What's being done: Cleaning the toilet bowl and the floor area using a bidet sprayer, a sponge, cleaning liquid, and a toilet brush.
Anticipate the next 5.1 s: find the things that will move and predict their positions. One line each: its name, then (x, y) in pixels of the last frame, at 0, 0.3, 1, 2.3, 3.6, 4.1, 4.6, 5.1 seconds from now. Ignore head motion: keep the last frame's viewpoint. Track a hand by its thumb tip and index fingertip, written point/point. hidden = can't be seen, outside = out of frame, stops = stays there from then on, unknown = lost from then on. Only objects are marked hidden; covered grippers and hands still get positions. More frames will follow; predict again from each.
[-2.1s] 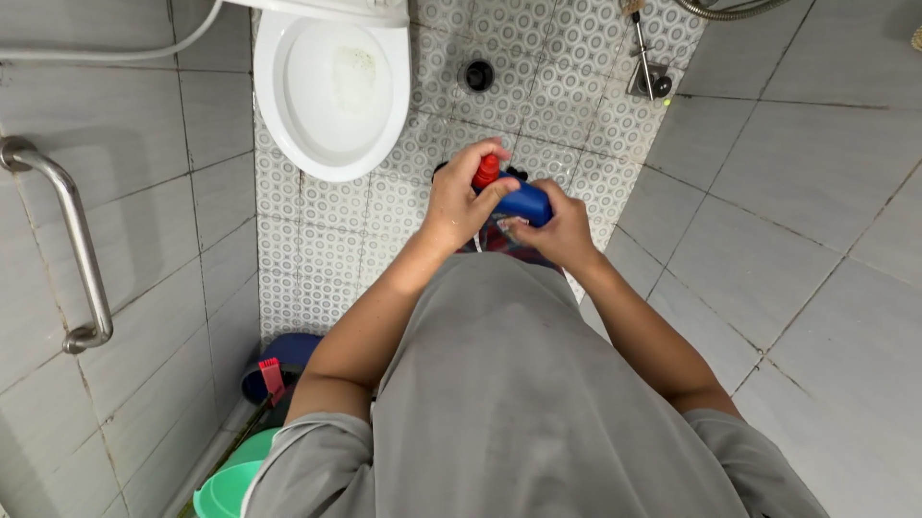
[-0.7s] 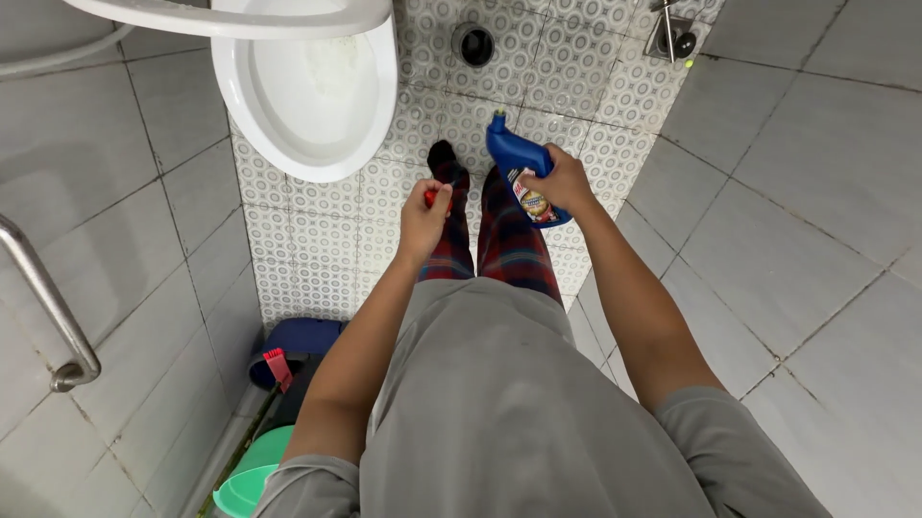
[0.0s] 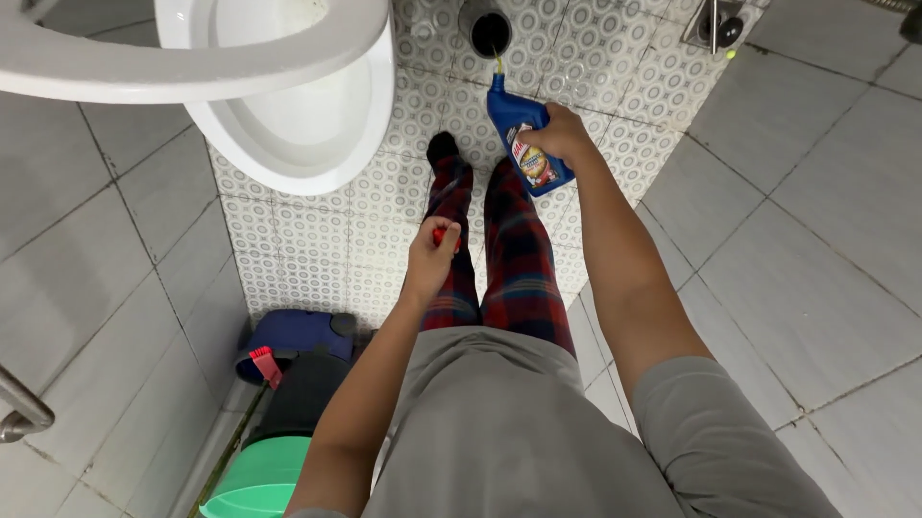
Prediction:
blue cleaner bottle: (526, 140) (526, 144) (530, 148) outside outside outside outside outside
red bottle cap: (442, 237) (443, 234) (441, 240) outside outside outside outside outside
left hand: (457, 224)/(457, 233) (459, 222)/(458, 231) (457, 227)/(456, 234) outside outside outside outside outside
right hand: (520, 140)/(535, 120) (520, 145)/(534, 127) (523, 151)/(538, 132) (442, 476)/(424, 449) outside outside outside outside

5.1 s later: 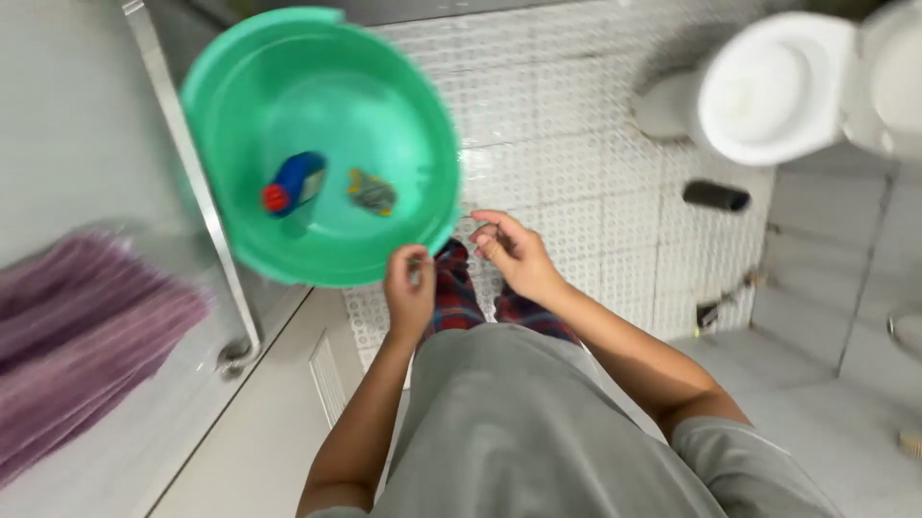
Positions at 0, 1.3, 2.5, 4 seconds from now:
left hand: (426, 257)/(421, 249) (872, 260)/(882, 254) outside (921, 161)/outside
right hand: (482, 240)/(474, 218) outside (889, 148)/outside (887, 135)/outside

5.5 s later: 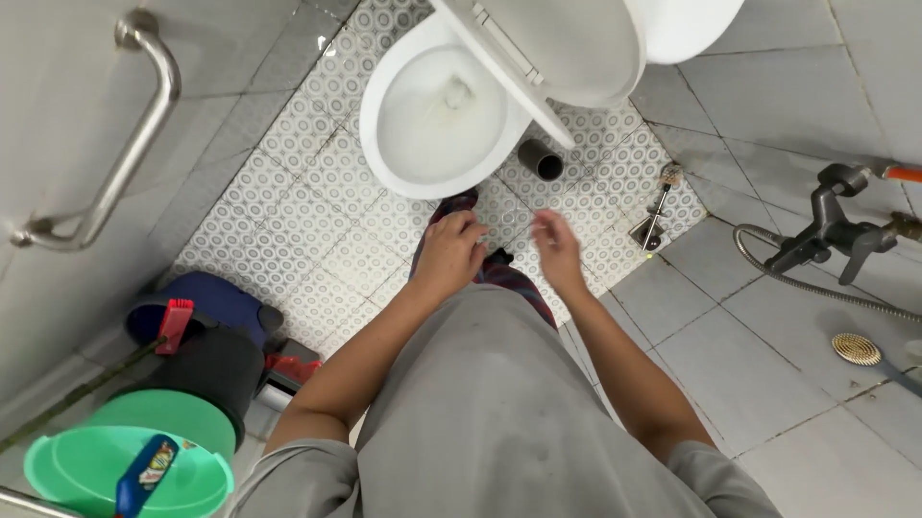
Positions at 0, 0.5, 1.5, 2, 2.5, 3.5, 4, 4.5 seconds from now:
metal-handled toilet brush: (658, 206) (658, 206) (658, 206) (611, 226) (561, 245) (422, 132) (428, 112) (424, 97)
left hand: (483, 246)/(485, 231) (477, 319)/(480, 303) (552, 298)/(555, 292) (555, 275)/(556, 270) (531, 289)/(531, 281) (397, 201)/(397, 197) (382, 180)/(381, 175) (371, 170)/(372, 167)
right hand: (536, 226)/(536, 215) (523, 299)/(523, 283) (575, 271)/(583, 267) (596, 255)/(599, 255) (550, 296)/(556, 284) (432, 155)/(428, 158) (427, 131)/(423, 140) (417, 127)/(420, 119)

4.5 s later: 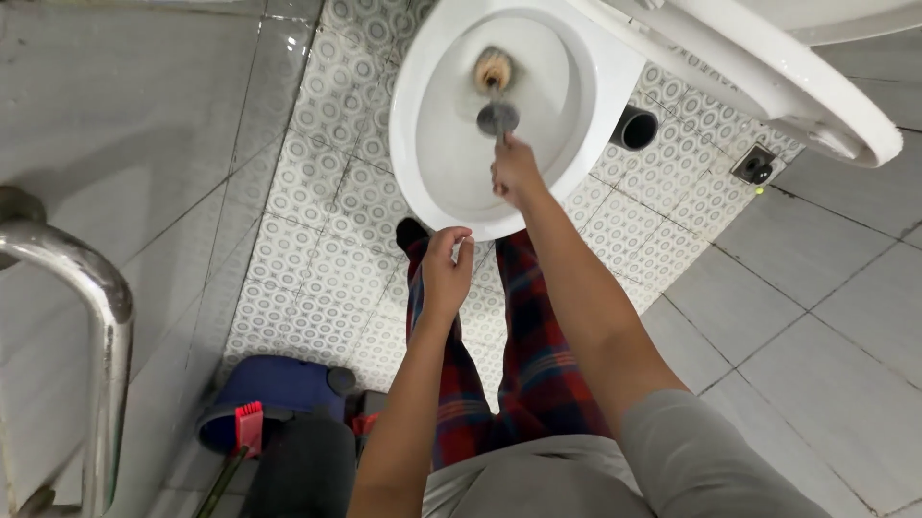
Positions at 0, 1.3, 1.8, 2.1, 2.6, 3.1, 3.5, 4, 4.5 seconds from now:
metal-handled toilet brush: (497, 108) (478, 105) (477, 167) (487, 147) (495, 155) (533, 125) (511, 99) (488, 82) (499, 104)
left hand: (470, 239)/(468, 231) (473, 222)/(469, 216) (469, 221)/(468, 214) (471, 228)/(471, 222) (466, 228)/(465, 223) (472, 235)/(471, 228) (456, 235)/(456, 229) (455, 228)/(454, 222) (459, 226)/(458, 218)
right hand: (497, 149)/(497, 137) (487, 150)/(483, 142) (488, 209)/(492, 178) (485, 180)/(488, 163) (493, 190)/(494, 173) (532, 161)/(525, 159) (521, 137)/(515, 132) (504, 130)/(500, 123) (524, 146)/(524, 134)

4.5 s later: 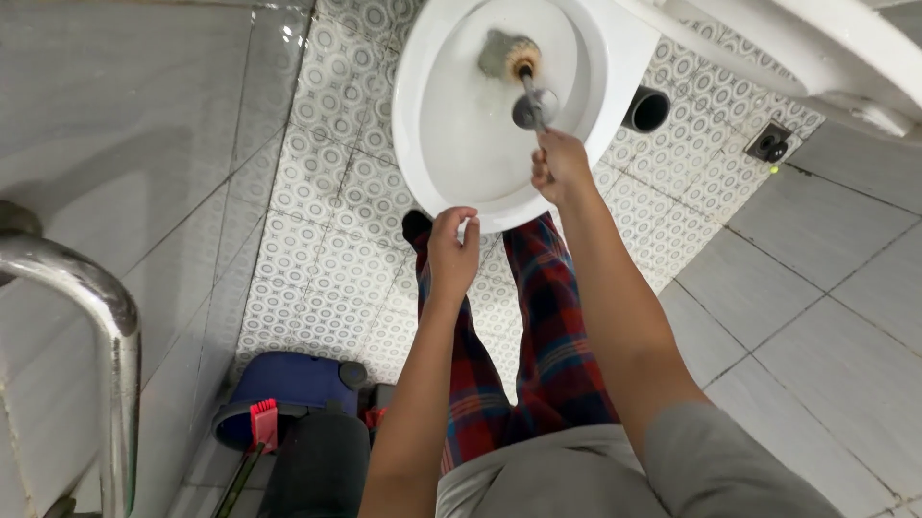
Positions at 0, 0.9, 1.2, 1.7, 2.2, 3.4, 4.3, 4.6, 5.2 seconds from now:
metal-handled toilet brush: (532, 96) (528, 96) (521, 86) (520, 96) (510, 106) (554, 98) (514, 133) (524, 105) (519, 86)
left hand: (475, 219)/(474, 211) (471, 239)/(470, 231) (460, 243)/(460, 236) (458, 246)/(458, 239) (457, 249)/(457, 242) (503, 230)/(499, 222) (497, 222)/(495, 216) (500, 231)/(498, 224) (493, 235)/(492, 228)
right hand: (538, 134)/(537, 121) (529, 113)/(528, 118) (521, 105)/(521, 107) (515, 118)/(519, 119) (491, 136)/(492, 130) (568, 138)/(566, 121) (521, 177)/(527, 149) (527, 152)/(528, 129) (524, 132)/(519, 127)

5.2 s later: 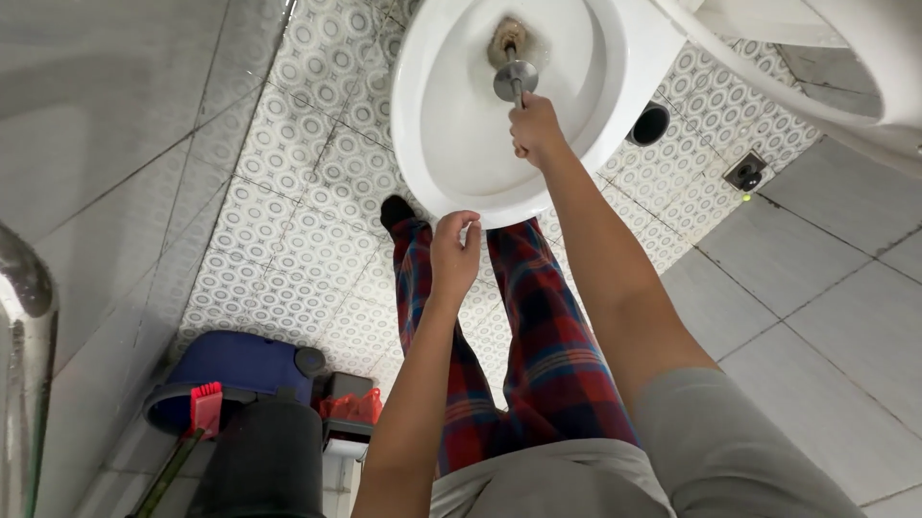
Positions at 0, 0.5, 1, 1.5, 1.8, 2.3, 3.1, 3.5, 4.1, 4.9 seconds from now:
metal-handled toilet brush: (514, 72) (507, 80) (502, 73) (501, 64) (512, 87) (528, 70) (526, 81) (520, 86) (515, 91) (548, 96)
left hand: (477, 223)/(476, 216) (483, 220)/(482, 214) (467, 194)/(465, 188) (472, 200)/(470, 195) (470, 204)/(468, 198) (481, 206)/(480, 200) (499, 209)/(497, 201) (518, 200)/(516, 193) stops
right hand: (515, 121)/(510, 115) (512, 123)/(508, 117) (499, 120)/(496, 117) (500, 110)/(493, 94) (503, 132)/(499, 118) (533, 96)/(537, 103) (538, 122)/(537, 116) (546, 132)/(542, 105) (524, 148)/(528, 124) (570, 143)/(566, 118)

